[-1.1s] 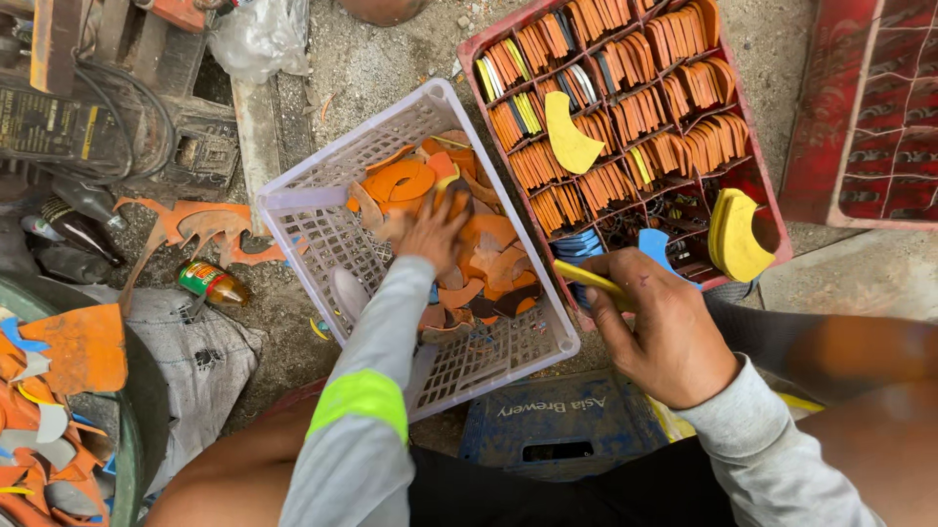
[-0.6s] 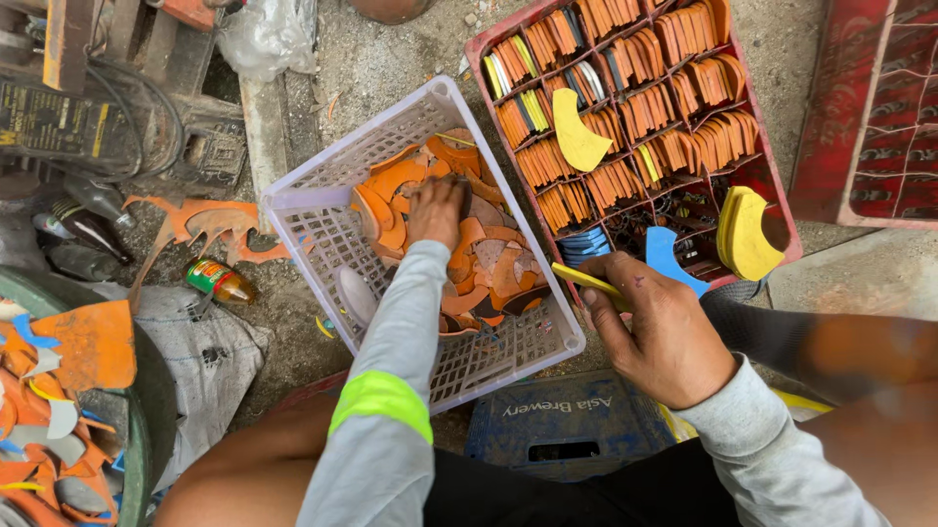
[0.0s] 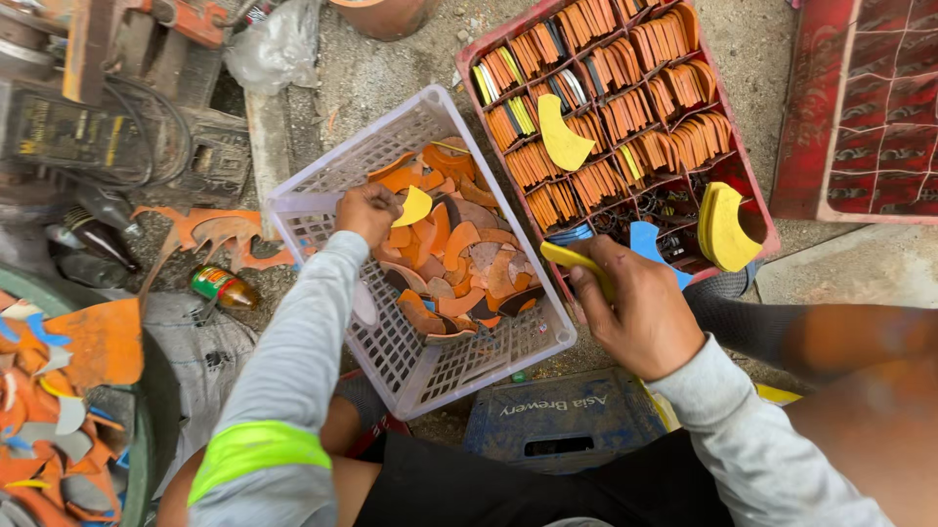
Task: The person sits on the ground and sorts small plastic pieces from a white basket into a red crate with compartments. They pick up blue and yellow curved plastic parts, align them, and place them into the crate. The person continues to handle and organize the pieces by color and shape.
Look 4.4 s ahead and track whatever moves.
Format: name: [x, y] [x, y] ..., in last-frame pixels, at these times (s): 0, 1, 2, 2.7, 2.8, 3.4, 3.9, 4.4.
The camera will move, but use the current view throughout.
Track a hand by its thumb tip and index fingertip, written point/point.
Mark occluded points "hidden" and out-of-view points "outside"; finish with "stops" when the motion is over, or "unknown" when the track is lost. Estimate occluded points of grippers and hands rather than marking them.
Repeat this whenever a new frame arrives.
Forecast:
thin bunch of yellow curved pieces: [575, 263] [499, 305] [729, 213] hidden hidden hidden hidden hidden
yellow curved plastic piece: [413, 206] [488, 297] hidden hidden hidden hidden hidden hidden
yellow curved plastic piece: hidden hidden hidden hidden hidden [452, 151] [534, 276] [682, 190]
left hand: [404, 203]/[400, 196] [449, 266]/[472, 254] [485, 288]/[496, 269] [421, 222]/[425, 219] [431, 228]/[429, 218] [439, 147]/[437, 137] [491, 268]/[495, 262] [562, 128]/[530, 139]
right hand: [577, 270]/[574, 253] [511, 349]/[504, 304] [713, 243]/[743, 220] [727, 217]/[790, 201] [750, 212]/[805, 203] [641, 253]/[654, 236] [557, 292]/[545, 248] [677, 210]/[687, 195]

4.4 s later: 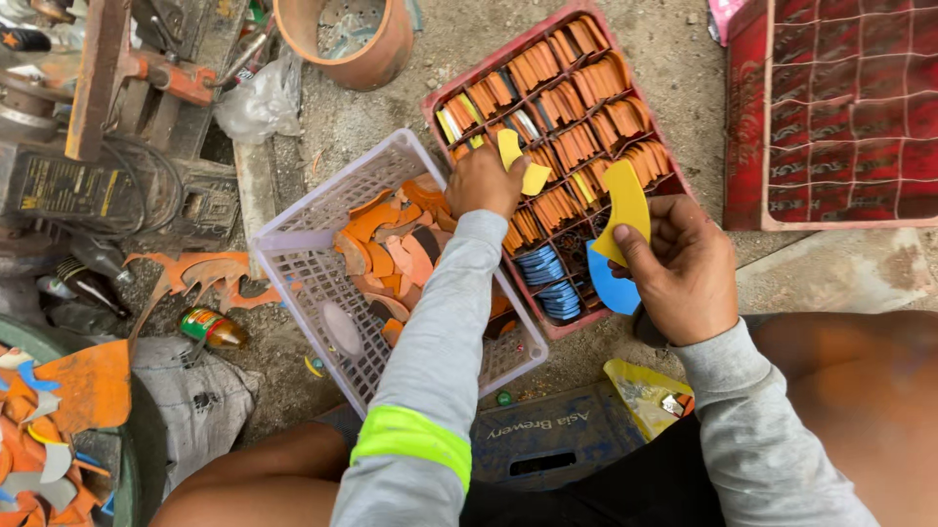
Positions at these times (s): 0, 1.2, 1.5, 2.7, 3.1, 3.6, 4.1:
stack of yellow curved pieces: [672, 237] [672, 237] [672, 237] [538, 331] [499, 347] [498, 365] [500, 353]
yellow curved plastic piece: [626, 209] [497, 315] [691, 218] hidden hidden hidden hidden
yellow curved plastic piece: [520, 162] [492, 332] hidden hidden hidden hidden hidden
left hand: [525, 160]/[497, 171] [475, 300]/[479, 265] [484, 312]/[489, 271] [518, 322]/[532, 289] [480, 299]/[496, 298] [473, 295]/[499, 279] [471, 290]/[486, 280]
right hand: [623, 227]/[632, 214] [506, 357]/[523, 327] [671, 244]/[698, 226] [539, 379]/[549, 264] [493, 375]/[515, 262] [517, 365]/[493, 320] [521, 356]/[503, 312]

